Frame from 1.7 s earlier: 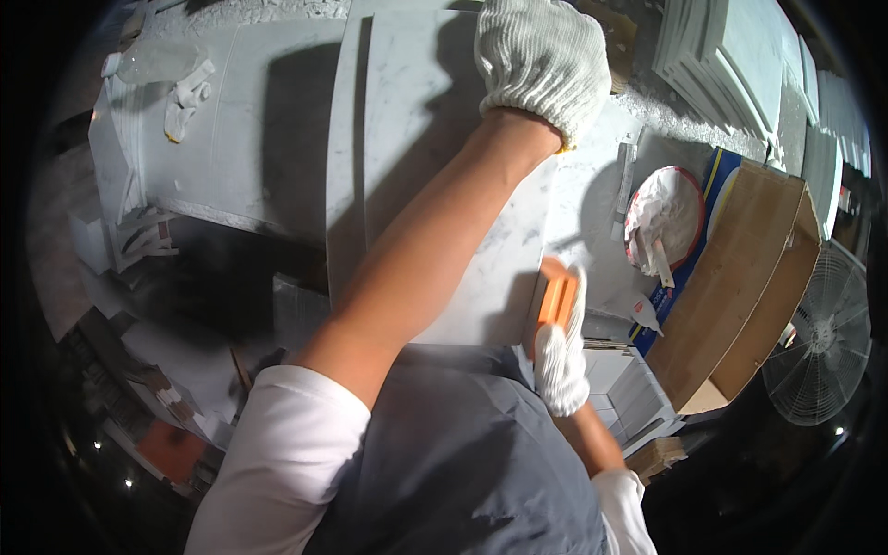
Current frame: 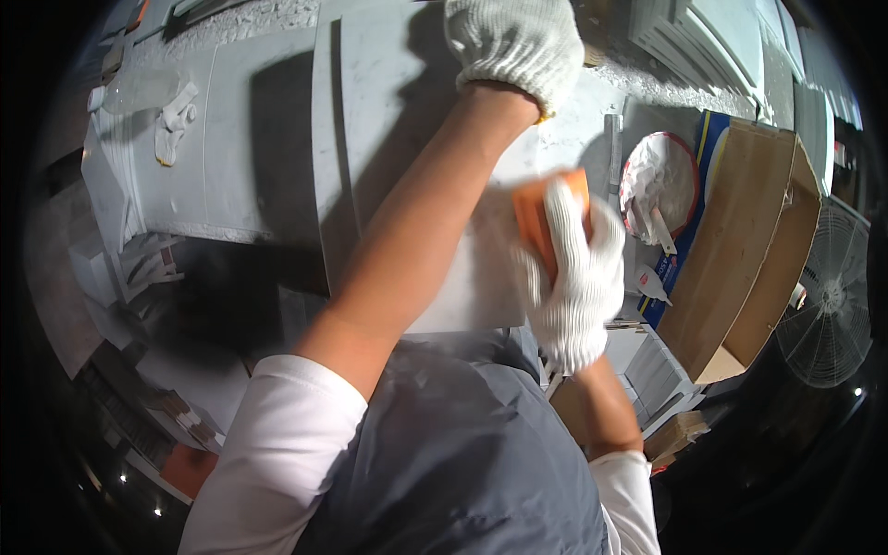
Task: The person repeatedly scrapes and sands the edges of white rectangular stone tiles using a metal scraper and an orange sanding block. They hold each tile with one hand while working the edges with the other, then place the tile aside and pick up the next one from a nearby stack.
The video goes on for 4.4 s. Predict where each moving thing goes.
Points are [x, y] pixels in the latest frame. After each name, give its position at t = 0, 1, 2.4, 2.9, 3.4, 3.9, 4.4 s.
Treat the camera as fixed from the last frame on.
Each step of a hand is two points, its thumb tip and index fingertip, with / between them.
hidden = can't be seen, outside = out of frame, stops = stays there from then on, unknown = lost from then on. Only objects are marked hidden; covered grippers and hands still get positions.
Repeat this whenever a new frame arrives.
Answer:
orange sanding block: [549, 222] [564, 268] [554, 222] [552, 247] [556, 240] [546, 224] [546, 292]
left hand: [576, 31]/[541, 20] [561, 22]/[543, 22] [568, 27]/[545, 25] [562, 26]/[543, 26] [563, 26]/[542, 24] [568, 25]/[544, 20] [537, 16]/[523, 12]
right hand: [525, 257]/[561, 196] [544, 282]/[564, 230] [537, 246]/[584, 189] [527, 267]/[577, 205] [534, 264]/[570, 209] [530, 261]/[564, 207] [524, 320]/[564, 253]

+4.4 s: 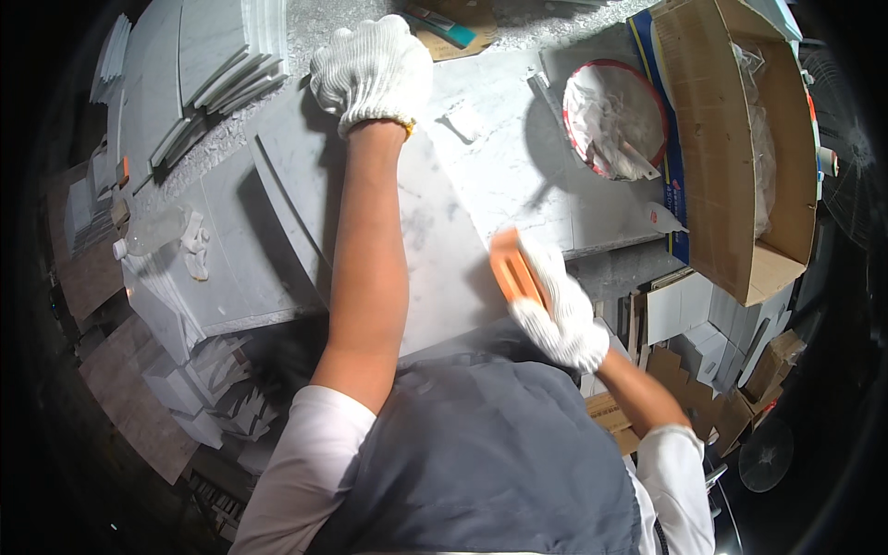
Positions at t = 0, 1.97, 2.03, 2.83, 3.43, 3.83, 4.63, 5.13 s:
white marble tile: [382, 215] [397, 234] [396, 229] [319, 267] [306, 263] [301, 274] [283, 279] [282, 279]
orange sanding block: [516, 272] [555, 203] stops
left hand: [400, 39]/[394, 41] [361, 34]/[346, 40] [347, 24]/[337, 35] [197, 33]/[204, 51] [183, 38]/[198, 83] [168, 62]/[189, 104] [133, 120]/[164, 156] [133, 135]/[162, 165]
right hand: [510, 306]/[521, 229] [480, 314]/[466, 288] [480, 319]/[467, 292] [437, 435]/[431, 349] [355, 413]/[290, 300] [431, 451]/[381, 382] [390, 398]/[346, 342] [390, 398]/[342, 353]

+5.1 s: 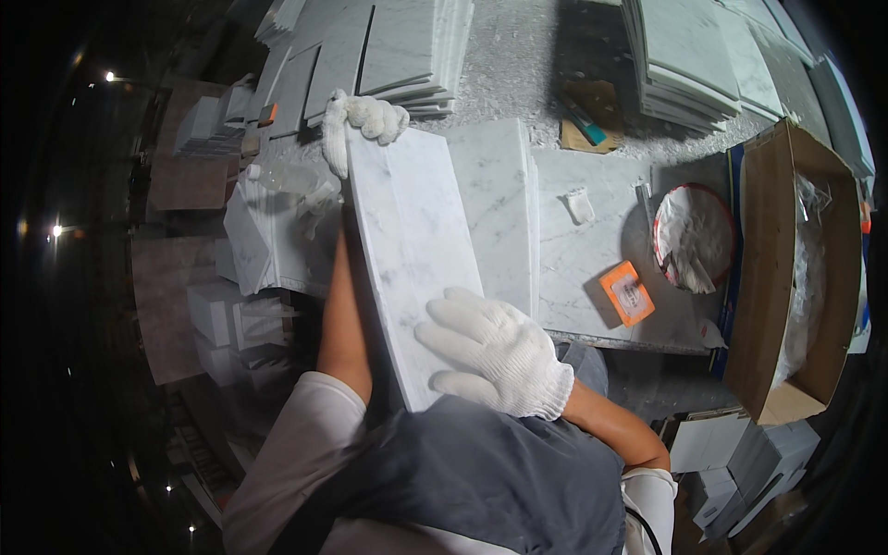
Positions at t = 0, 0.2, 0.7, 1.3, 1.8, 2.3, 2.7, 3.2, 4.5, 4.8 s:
white marble tile: [415, 257] [420, 253] [456, 261] [487, 265] [490, 247] [471, 232] [468, 236] [470, 237] [485, 233] [492, 232]
metal scraper: [698, 275] [698, 275] [698, 275] [698, 275] [698, 275] [698, 275] [698, 275] [701, 274] [670, 275] [573, 279]
left hand: [334, 94]/[349, 130] [345, 85]/[358, 123] [423, 47]/[429, 68] [464, 43]/[472, 48] [434, 22]/[434, 54] [412, 30]/[412, 71] [406, 28]/[410, 75] [407, 31]/[413, 75] [423, 31]/[425, 68] [441, 30]/[449, 42]
right hand: [447, 384]/[432, 330] [454, 376]/[438, 325] [500, 354]/[495, 303] [491, 373]/[515, 311] [507, 361]/[522, 303] [662, 348]/[679, 325] [690, 304]/[724, 286] [711, 283]/[715, 274] [693, 288]/[694, 269] [614, 309]/[618, 285]

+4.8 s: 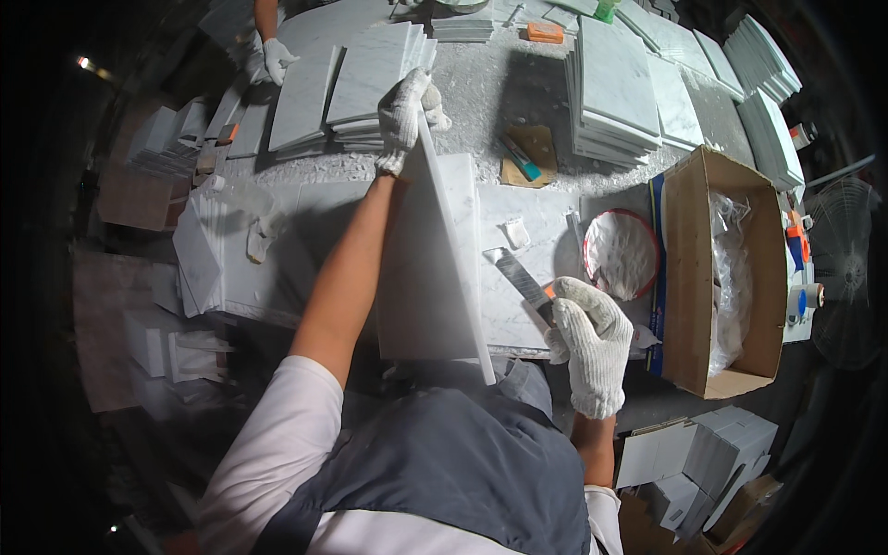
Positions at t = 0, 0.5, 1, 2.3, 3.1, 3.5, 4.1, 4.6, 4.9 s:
metal scraper: [520, 280] [502, 279] [497, 278] [474, 255] [464, 246] [484, 312] [627, 282] stops
left hand: [419, 71]/[425, 83] [425, 69]/[432, 75] [423, 70]/[428, 78] [419, 72]/[428, 77] [419, 74]/[426, 83] [419, 74]/[426, 84] [411, 74]/[418, 83] [397, 72]/[393, 101] [395, 69]/[393, 104]
right hand: [559, 299]/[559, 284] [534, 301]/[540, 279] [528, 309]/[535, 283] [512, 243]/[502, 240] [497, 233]/[490, 225] [524, 299]/[513, 285] [636, 285]/[639, 281] [612, 362]/[631, 356] [626, 348]/[643, 349]

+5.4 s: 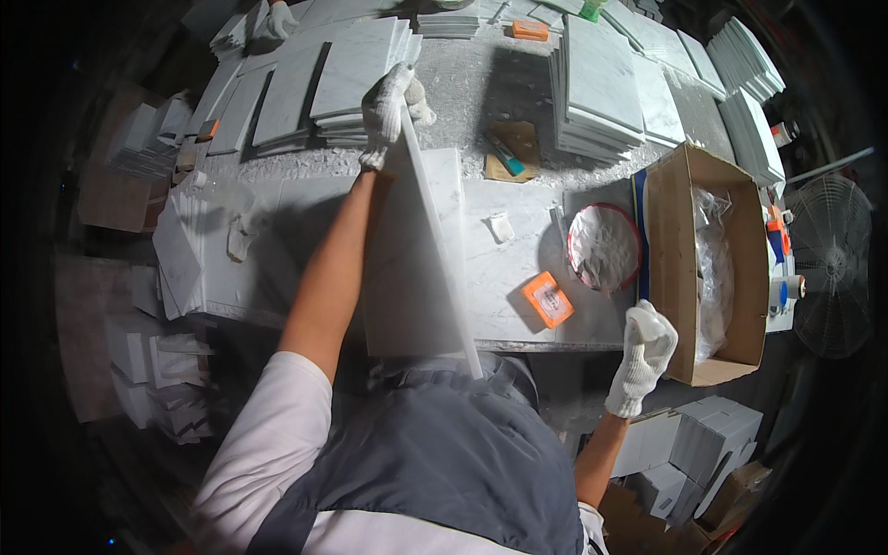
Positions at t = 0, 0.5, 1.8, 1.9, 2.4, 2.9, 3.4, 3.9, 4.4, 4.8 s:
white marble tile: [436, 243] [454, 241] [454, 243] [454, 243] [455, 244] [455, 245] [453, 245] [440, 246] [420, 238] [417, 234]
small white glue bottle: [644, 316] [545, 278] [512, 262] [512, 261] [511, 261] [516, 271] [513, 274] [563, 289] [622, 337] [612, 325]
left hand: [402, 67]/[407, 81] [416, 66]/[423, 71] [416, 66]/[425, 74] [416, 67]/[424, 71] [414, 66]/[422, 70] [414, 66]/[423, 69] [416, 66]/[423, 66] [411, 66]/[418, 73] [388, 65]/[382, 95] [388, 64]/[388, 92]
right hand: [630, 326]/[647, 313] [550, 299]/[546, 247] [508, 281]/[513, 234] [509, 278]/[514, 233] [508, 278]/[512, 234] [513, 288]/[516, 247] [512, 292]/[513, 252] [564, 310]/[565, 247] [608, 329]/[620, 325] [600, 322]/[622, 320]

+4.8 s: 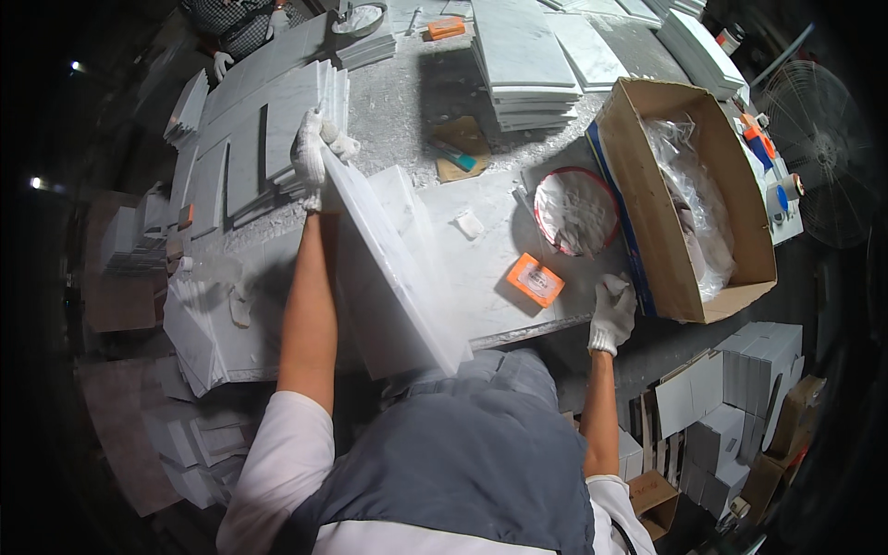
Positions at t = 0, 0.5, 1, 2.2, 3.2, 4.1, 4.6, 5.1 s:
white marble tile: [386, 257] [387, 262] [387, 255] [425, 247] [451, 239] [449, 238] [417, 250] [409, 255]
metal scraper: [588, 239] [588, 239] [569, 246] [581, 243] [554, 230] [512, 225] [479, 234] [458, 245]
left hand: [309, 112]/[318, 137] [309, 112]/[317, 134] [315, 107]/[322, 137] [366, 88]/[376, 108] [399, 88]/[405, 112] [402, 88]/[407, 112] [354, 96]/[364, 105] [337, 103]/[346, 107]
right hand: [600, 287]/[622, 278] [595, 315]/[619, 306] [557, 259]/[569, 236] [589, 243]/[594, 232] [581, 239]/[578, 231] [543, 244]/[545, 226] [514, 246]/[513, 227] [489, 257]/[488, 235]

